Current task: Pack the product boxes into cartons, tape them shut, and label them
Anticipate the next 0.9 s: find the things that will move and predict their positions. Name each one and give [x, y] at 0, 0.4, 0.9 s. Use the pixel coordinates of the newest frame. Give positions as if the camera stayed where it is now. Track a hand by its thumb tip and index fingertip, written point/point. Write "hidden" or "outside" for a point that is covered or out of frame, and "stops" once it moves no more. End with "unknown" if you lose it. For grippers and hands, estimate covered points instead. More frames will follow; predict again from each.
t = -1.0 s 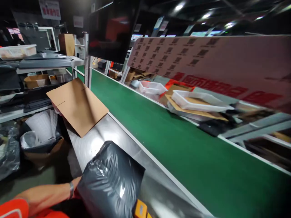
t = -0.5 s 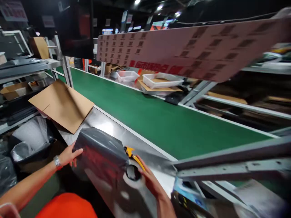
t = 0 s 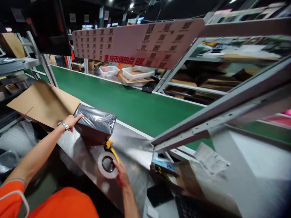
tape roll with yellow dispenser: [108, 162] [112, 141] [85, 171]
left hand: [83, 114]/[76, 127] [90, 143]/[79, 146] [85, 137]/[95, 119]
right hand: [113, 159]/[112, 153] [116, 140]/[115, 139] [92, 167]/[94, 163]

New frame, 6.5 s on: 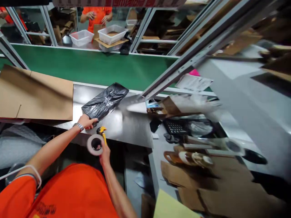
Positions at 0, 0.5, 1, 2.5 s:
black plastic-wrapped package: [105, 102] [104, 103] [106, 106] [113, 114]
tape roll with yellow dispenser: [96, 143] [119, 131] [140, 120] [146, 115]
white shipping label: [195, 83] [195, 83] [195, 83] [164, 94]
left hand: [97, 119]/[92, 126] [97, 119]/[92, 125] [95, 109]/[87, 111] [106, 122]/[103, 115]

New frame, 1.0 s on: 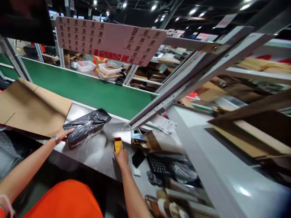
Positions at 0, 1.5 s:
black plastic-wrapped package: [87, 127] [93, 136]
white shipping label: [165, 124] [137, 128]
left hand: [76, 128]/[70, 127] [84, 143]/[84, 135]
right hand: [113, 151]/[121, 144] [140, 129]/[141, 134]

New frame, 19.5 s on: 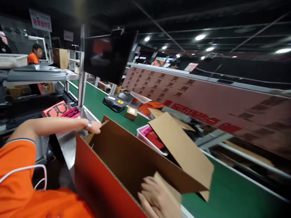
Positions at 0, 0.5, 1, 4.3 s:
large brown cardboard carton: [127, 173] [135, 175] [139, 181] [110, 162]
right hand: [146, 195]/[158, 211] [135, 188]/[138, 198] [162, 177]/[149, 175] [137, 172]/[131, 160]

